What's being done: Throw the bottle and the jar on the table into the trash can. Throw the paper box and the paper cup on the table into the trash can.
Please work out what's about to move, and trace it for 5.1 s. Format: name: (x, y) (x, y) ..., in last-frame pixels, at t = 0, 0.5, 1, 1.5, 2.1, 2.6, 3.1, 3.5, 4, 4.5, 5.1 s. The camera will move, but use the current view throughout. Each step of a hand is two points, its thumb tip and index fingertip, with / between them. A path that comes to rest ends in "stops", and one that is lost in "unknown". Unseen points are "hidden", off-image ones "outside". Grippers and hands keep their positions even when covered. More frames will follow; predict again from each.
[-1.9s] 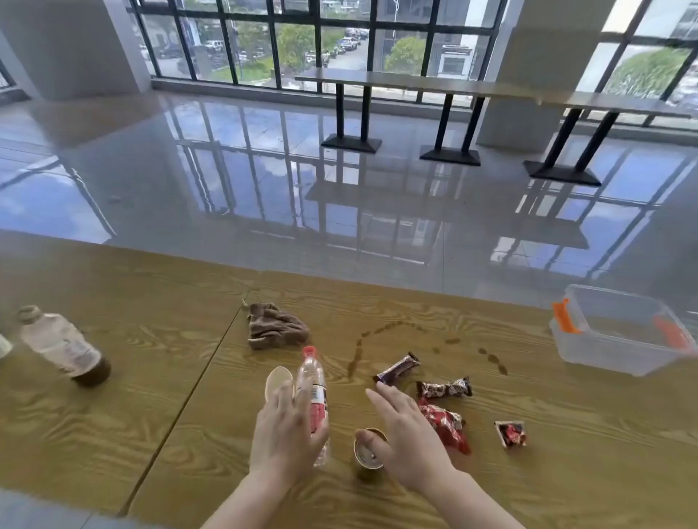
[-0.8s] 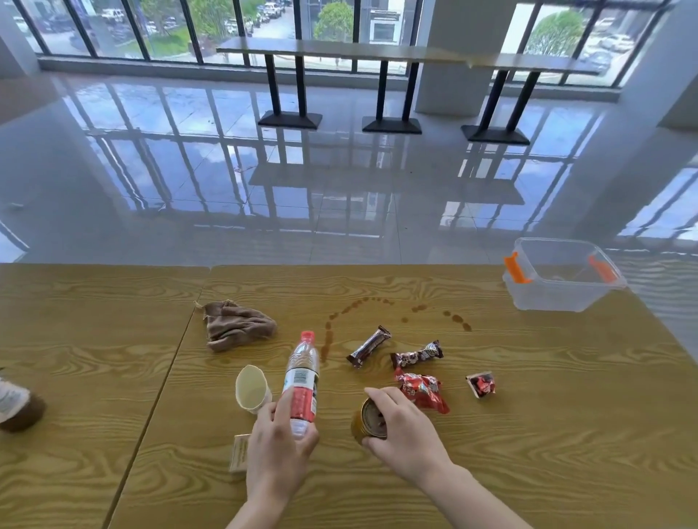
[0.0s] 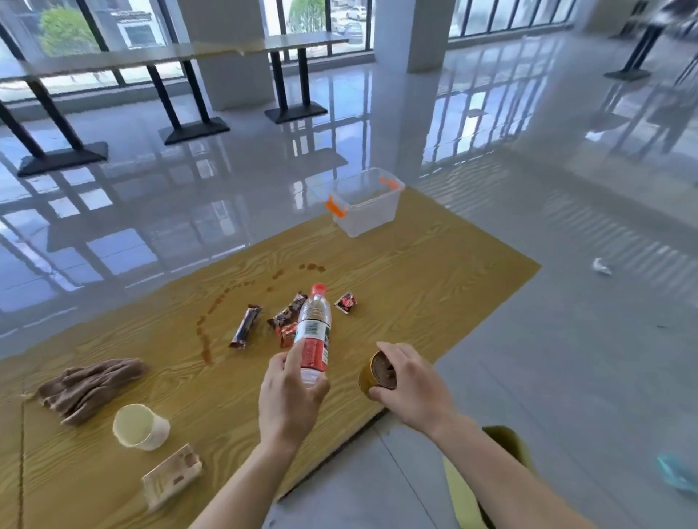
clear water bottle with red label: (313, 334) (487, 352) (517, 431) (483, 463) (476, 492) (483, 474) stops
gold drink can: (376, 373) (529, 401) (558, 469) (515, 498) (497, 516) (477, 488) (460, 463) (460, 463) (460, 463) (460, 463) hidden
left hand: (324, 376)/(299, 339) (525, 403)/(504, 357) (554, 457)/(531, 421) (515, 477)/(499, 456) (505, 484)/(491, 469) (498, 475)/(494, 466) (508, 467)/(503, 453) (524, 452)/(519, 438) (525, 438)/(512, 406) (442, 415)/(424, 381) (242, 445)/(222, 407)
right hand: (368, 388)/(380, 339) (552, 416)/(562, 373) (577, 464)/(590, 436) (531, 487)/(544, 468) (511, 503)/(525, 485) (522, 502)/(528, 490) (523, 482)/(529, 466) (542, 465)/(547, 449) (553, 434)/(551, 410) (477, 401)/(471, 367) (288, 410)/(284, 372)

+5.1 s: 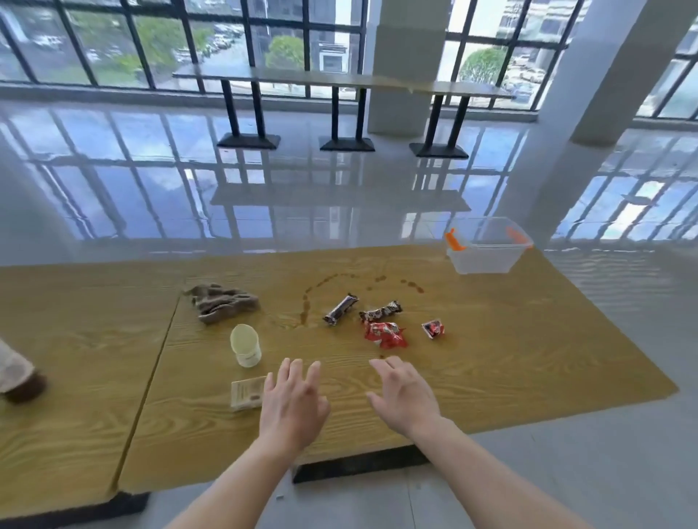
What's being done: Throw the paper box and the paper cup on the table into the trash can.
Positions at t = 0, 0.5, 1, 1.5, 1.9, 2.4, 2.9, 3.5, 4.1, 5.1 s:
small beige paper box: (248, 394) (260, 393) (253, 396) (241, 386) (276, 368) (376, 388) (505, 472) outside outside outside
white paper cup: (245, 345) (245, 345) (242, 346) (265, 339) (307, 346) (421, 399) (571, 516) outside outside outside
left hand: (320, 395)/(316, 358) (259, 408)/(260, 386) (241, 402)/(237, 390) (234, 394)/(225, 383) (265, 379)/(257, 363) (370, 401)/(366, 377) (526, 496)/(515, 463) outside outside outside
right hand: (366, 388)/(372, 356) (288, 366)/(290, 339) (241, 363)/(233, 318) (262, 348)/(260, 313) (302, 352)/(308, 316) (412, 404)/(431, 367) (573, 517)/(593, 489) outside outside outside

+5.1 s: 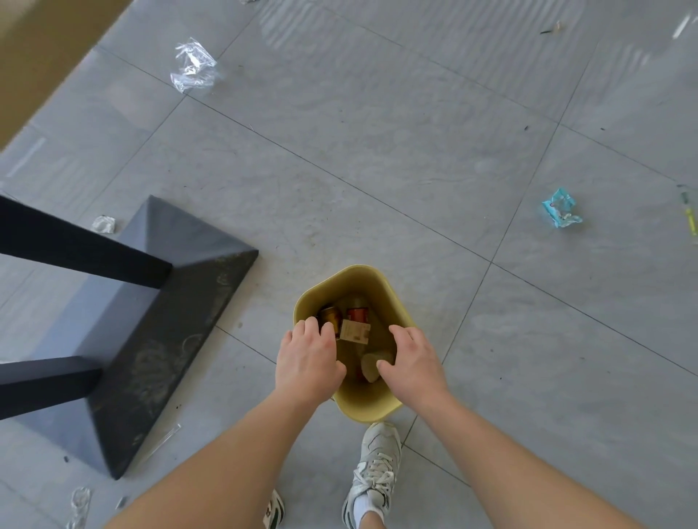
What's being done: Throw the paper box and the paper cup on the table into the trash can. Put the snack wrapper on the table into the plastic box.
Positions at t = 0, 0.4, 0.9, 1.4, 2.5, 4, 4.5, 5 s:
left hand: (337, 353)/(332, 331) (329, 352)/(323, 325) (243, 398)/(205, 299) unknown
right hand: (379, 354)/(393, 321) (369, 360)/(390, 320) (327, 372)/(366, 274) unknown

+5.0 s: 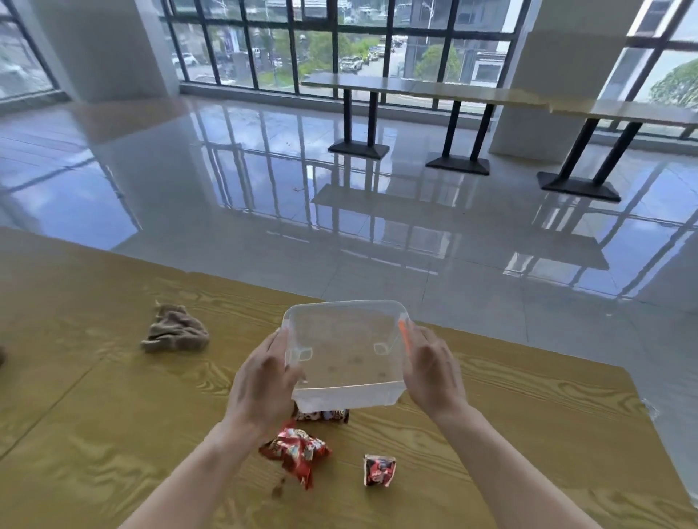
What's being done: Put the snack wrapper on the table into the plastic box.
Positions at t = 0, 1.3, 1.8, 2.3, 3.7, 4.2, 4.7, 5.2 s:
clear plastic box with orange latches: (346, 354) (188, 427) stops
large red snack wrapper: (294, 450) (294, 450) (289, 443) (222, 388) (163, 438) stops
dark brown patterned snack wrapper: (322, 414) (322, 414) (322, 414) hidden (303, 414) (287, 387) (188, 395) (188, 405)
left hand: (291, 365)/(294, 331) (125, 410)/(125, 376) (130, 416)/(137, 374) (105, 438)/(95, 410) (107, 402)/(126, 388) (106, 402)/(124, 401) stops
right hand: (418, 353)/(409, 312) (267, 425)/(279, 400) (297, 452)/(295, 419) (218, 401)/(224, 372) (316, 416)/(307, 408) (292, 391)/(291, 395) (194, 395)/(194, 405) (234, 397)/(223, 392)

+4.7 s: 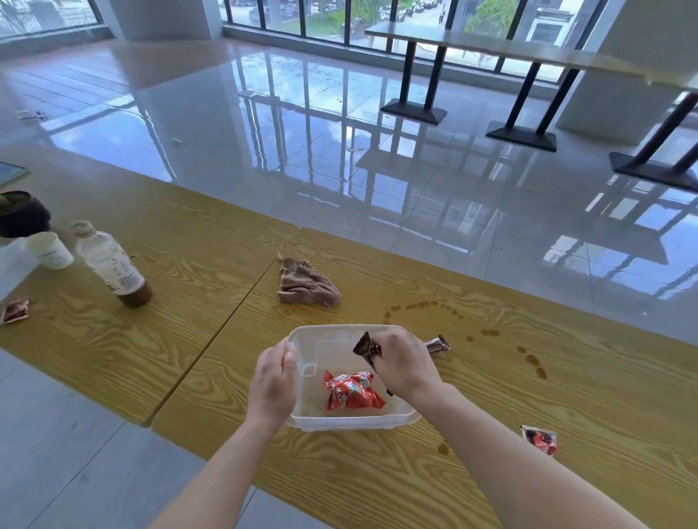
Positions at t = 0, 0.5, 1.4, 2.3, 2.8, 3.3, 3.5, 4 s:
small red and white snack wrapper: (540, 440) (540, 440) (521, 439) (374, 372) (386, 399) stops
long brown and silver bar wrapper: (434, 346) (434, 346) (434, 346) (434, 346) (427, 348) (421, 350) (419, 352) (432, 312)
left hand: (288, 348)/(297, 341) (288, 349)/(299, 345) (287, 349)/(297, 349) (290, 356)/(286, 333) stops
right hand: (380, 352)/(382, 362) (428, 359)/(415, 353) (535, 450)/(521, 441) (375, 372)/(365, 362) (407, 342)/(400, 332) (433, 346)/(422, 340) (433, 350)/(427, 352) (442, 325)/(438, 315)

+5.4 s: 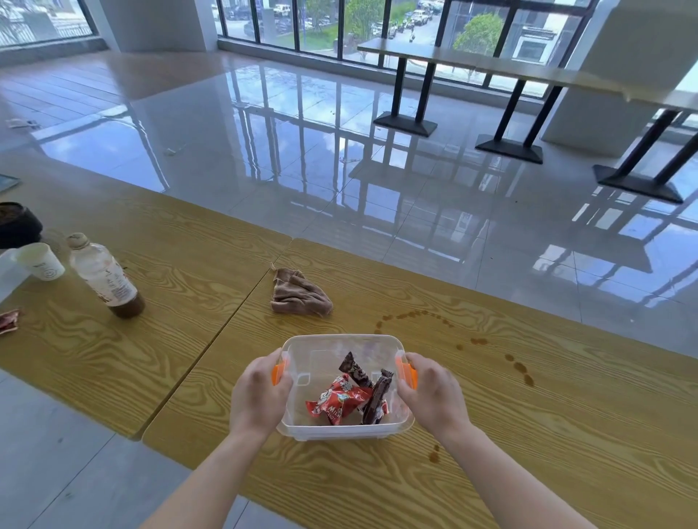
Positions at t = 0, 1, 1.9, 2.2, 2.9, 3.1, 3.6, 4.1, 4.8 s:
clear plastic box with orange latches: (345, 386) (452, 386) (654, 394) (686, 387) (697, 379) (695, 379) outside (692, 385) (692, 385)
left hand: (288, 367)/(288, 355) (396, 345)/(398, 347) (595, 345)/(594, 340) (628, 343)/(629, 343) (645, 341)/(642, 341) (643, 345)/(636, 334) (652, 332)/(632, 316) (654, 288)/(644, 247) (650, 152)/(647, 78)
right hand: (400, 376)/(403, 363) (525, 397)/(532, 403) outside outside outside outside outside outside outside

